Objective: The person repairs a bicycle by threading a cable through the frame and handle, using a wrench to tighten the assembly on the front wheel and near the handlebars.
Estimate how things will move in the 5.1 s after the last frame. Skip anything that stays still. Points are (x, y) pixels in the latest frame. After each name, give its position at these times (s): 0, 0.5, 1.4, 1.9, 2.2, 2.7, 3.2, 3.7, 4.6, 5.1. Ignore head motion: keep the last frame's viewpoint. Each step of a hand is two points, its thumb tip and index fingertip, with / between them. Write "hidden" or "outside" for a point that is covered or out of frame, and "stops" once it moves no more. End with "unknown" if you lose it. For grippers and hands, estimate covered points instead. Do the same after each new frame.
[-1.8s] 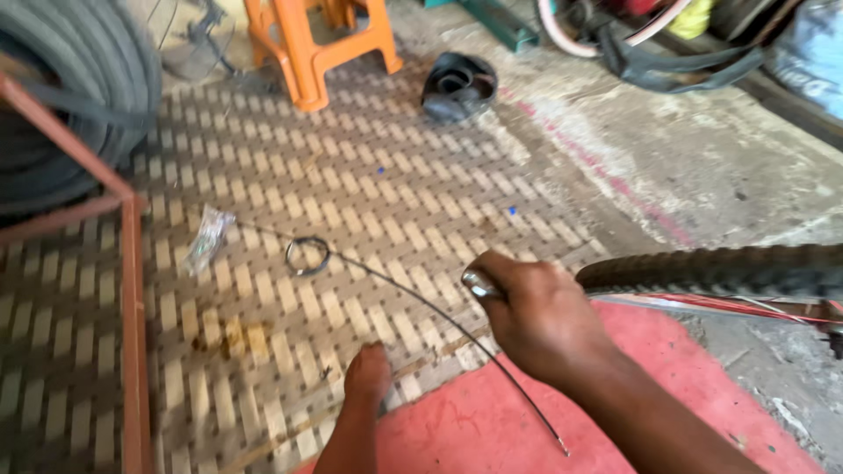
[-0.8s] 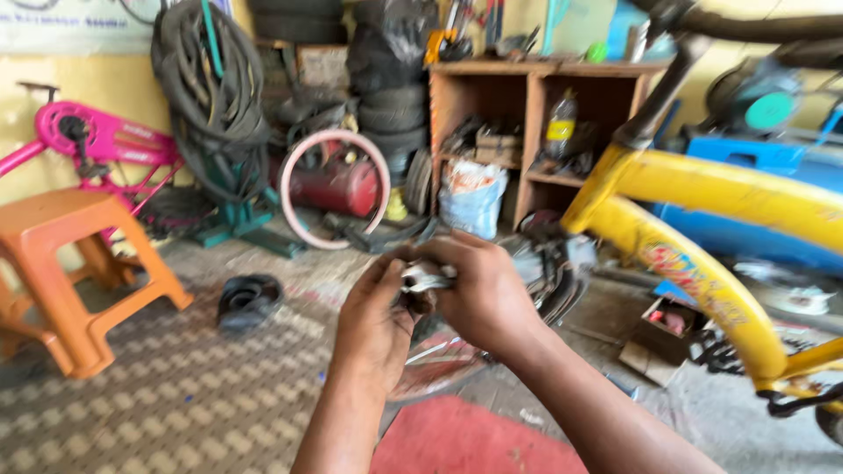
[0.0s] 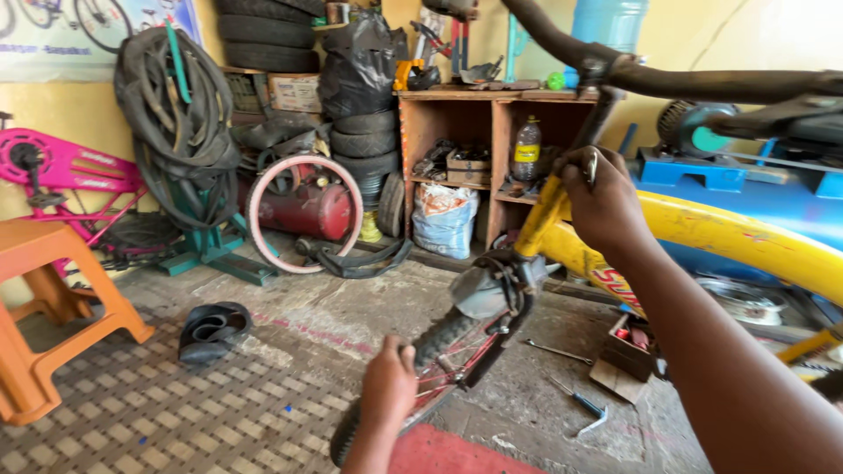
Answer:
small silver wrench: (591, 167) (589, 161) (463, 218) (462, 233) (462, 240) (462, 242) (460, 268) (457, 274) (453, 275) (450, 278)
yellow bicycle: (580, 250) (559, 256) (540, 241) (548, 246) (546, 245) (543, 240) (557, 252) (548, 248) stops
left hand: (408, 347)/(402, 346) (403, 336)/(403, 338) (454, 296)/(462, 303) (472, 311)/(475, 310) (476, 308)/(485, 306) (475, 303)/(483, 299) (478, 302)/(486, 303) (470, 297)/(478, 295) stops
right hand: (571, 170)/(566, 166) (567, 161)/(565, 160) (458, 226)/(464, 215) (462, 239)/(465, 230) (468, 247)/(468, 236) (469, 249)/(467, 240) (466, 276)/(465, 268) (466, 280)/(460, 274) (460, 284)/(460, 278) (465, 282)/(466, 281)

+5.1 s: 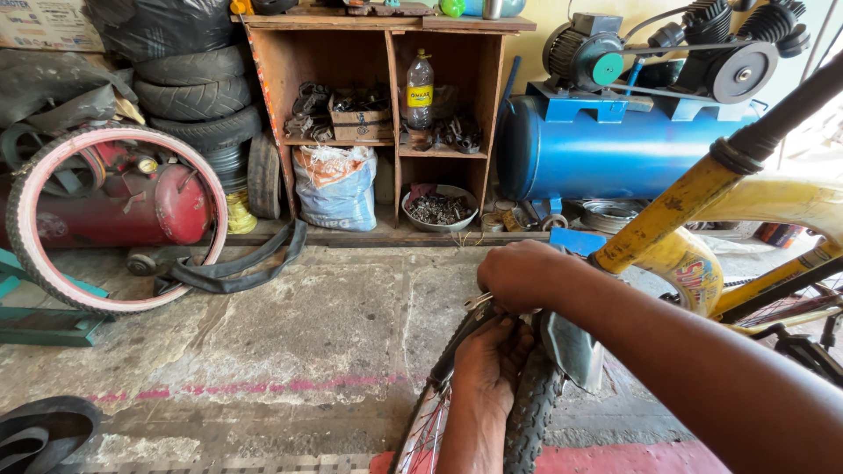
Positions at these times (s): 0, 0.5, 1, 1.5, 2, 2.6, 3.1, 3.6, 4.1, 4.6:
small silver wrench: (481, 300) (479, 302) (478, 300) (477, 269) (483, 294) (507, 273) (502, 273) (503, 271) (500, 266) (497, 266)
yellow bicycle: (669, 250) (668, 250) (667, 250) (668, 248) (668, 248) (651, 254) (635, 272) (631, 273) (627, 269) (646, 266)
left hand: (507, 319)/(510, 311) (505, 319)/(510, 310) (504, 320)/(504, 310) (504, 318)/(509, 310) (504, 318)/(509, 309) (512, 318)/(523, 310) (525, 329)/(530, 312) (531, 342)/(529, 319) (534, 348)/(534, 329) (550, 358)/(547, 336)
right hand: (509, 304)/(504, 299) (505, 295)/(502, 299) (495, 312)/(505, 297) (482, 281)/(484, 276) (505, 305)/(497, 293) (514, 298)/(496, 267) (505, 282)/(491, 268) (508, 275)/(488, 261) (506, 271)/(482, 253) (499, 273)/(481, 255)

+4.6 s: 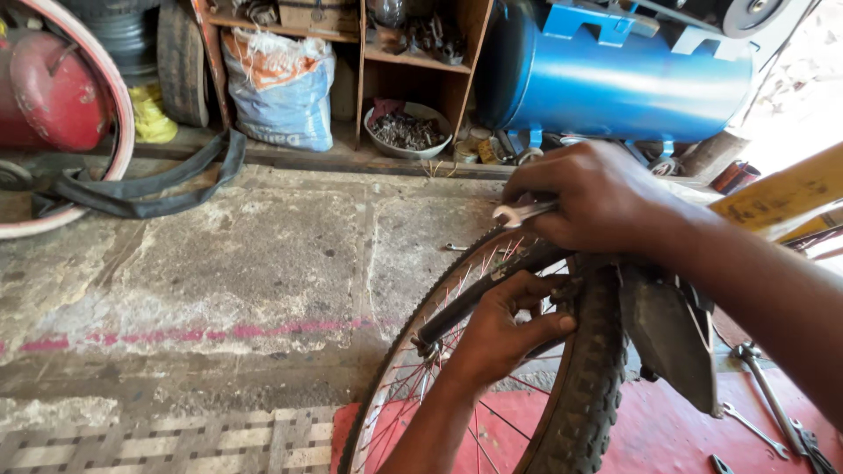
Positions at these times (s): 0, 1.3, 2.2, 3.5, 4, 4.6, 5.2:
small silver wrench: (526, 212) (551, 270) (553, 252) (549, 242) (549, 245) (548, 249) (556, 244)
yellow bicycle: (731, 224) (715, 277) (720, 269) (727, 264) (724, 223) (739, 203) (725, 219)
left hand: (573, 327)/(563, 297) (547, 306)/(537, 281) (545, 304)/(534, 268) (539, 300)/(518, 265) (512, 298)/(512, 275) (533, 296)/(522, 265) (529, 294)/(525, 269)
right hand: (529, 221)/(505, 196) (568, 274)/(525, 260) (564, 245)/(541, 228) (577, 222)/(547, 223) (501, 348)/(507, 343) (566, 243)/(548, 232) (561, 285)/(545, 272)

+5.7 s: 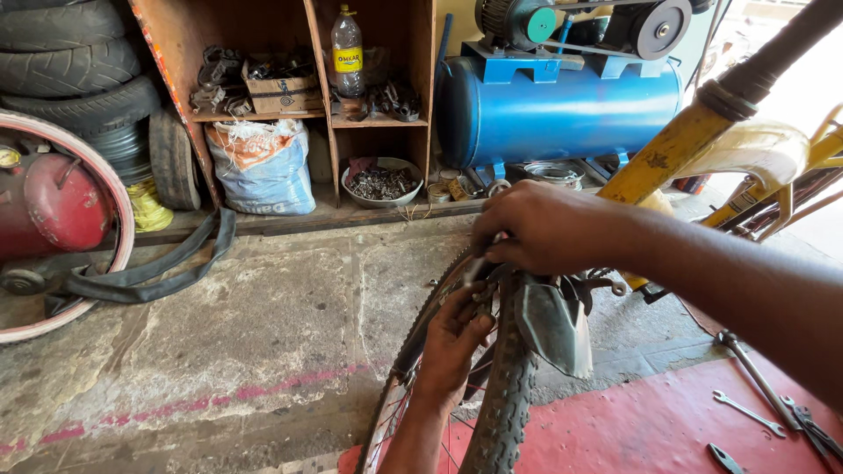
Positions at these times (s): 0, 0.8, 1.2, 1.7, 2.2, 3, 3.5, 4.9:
small silver wrench: (490, 267) hidden hidden (488, 278) (544, 256) (644, 216) (599, 236) (646, 186)
yellow bicycle: (645, 204) (635, 227) (638, 214) (637, 217) (650, 219) (606, 185) (639, 182) (624, 164)
left hand: (489, 318)/(483, 286) (489, 316)/(469, 289) (485, 315)/(464, 284) (486, 316)/(466, 288) (485, 316)/(476, 291) (562, 337)/(503, 266) (561, 338)/(482, 272) (530, 330)/(493, 274)
right hand: (485, 258)/(474, 251) (493, 300)/(489, 287) (484, 277)/(467, 265) (493, 278)/(483, 269) (469, 346)/(453, 334) (633, 222)/(628, 192) (619, 226)/(617, 194) (630, 201)/(629, 172)

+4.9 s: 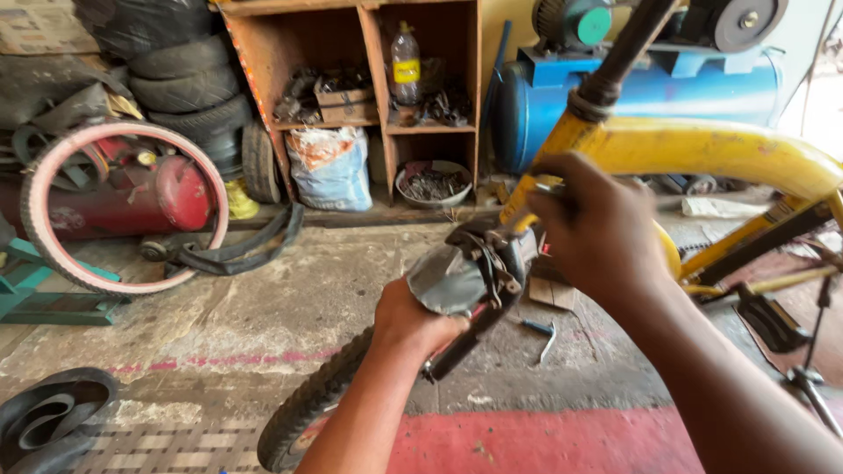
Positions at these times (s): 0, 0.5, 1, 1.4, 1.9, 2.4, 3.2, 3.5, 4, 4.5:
small silver wrench: (548, 188) (502, 332) (486, 328) (509, 329) (547, 286) (529, 273) (521, 260) (529, 270) (527, 265) (529, 273)
yellow bicycle: (580, 171) (580, 213) (583, 215) (583, 214) (585, 212) (576, 211) stops
left hand: (475, 320)/(453, 268) (461, 310)/(442, 291) (470, 309)/(440, 281) (475, 304)/(430, 267) (478, 320)/(462, 259) (436, 300)/(385, 292) (397, 293)/(434, 295) stops
right hand: (532, 202)/(534, 176) (485, 332)/(484, 318) (463, 324)/(477, 308) (484, 319)/(480, 318) (517, 277)/(530, 265) (494, 274)/(512, 256) (495, 257)/(513, 253) (497, 278)/(509, 264) stops

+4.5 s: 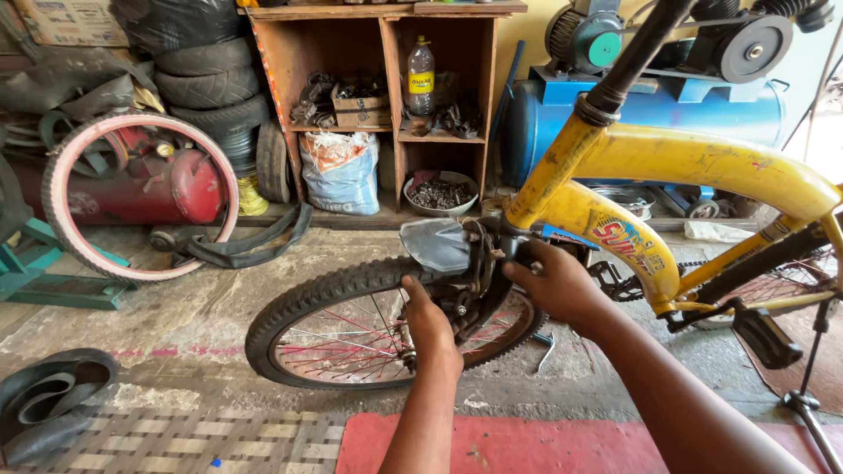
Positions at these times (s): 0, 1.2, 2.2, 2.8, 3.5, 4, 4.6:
small silver wrench: (532, 266) (513, 302) (568, 278) (565, 236) (512, 225) (511, 245) (516, 232)
left hand: (405, 281)/(440, 284) (478, 319)/(473, 300) (488, 320)/(454, 258) (480, 311)/(451, 262) (487, 299)/(455, 256) (487, 306)/(464, 259) (484, 311)/(466, 262)
right hand: (505, 271)/(518, 256) (497, 285)/(504, 278) (570, 284)/(562, 278) (568, 220)/(569, 227) (523, 209)/(533, 201) (520, 246)/(526, 236) (513, 229)/(515, 222)

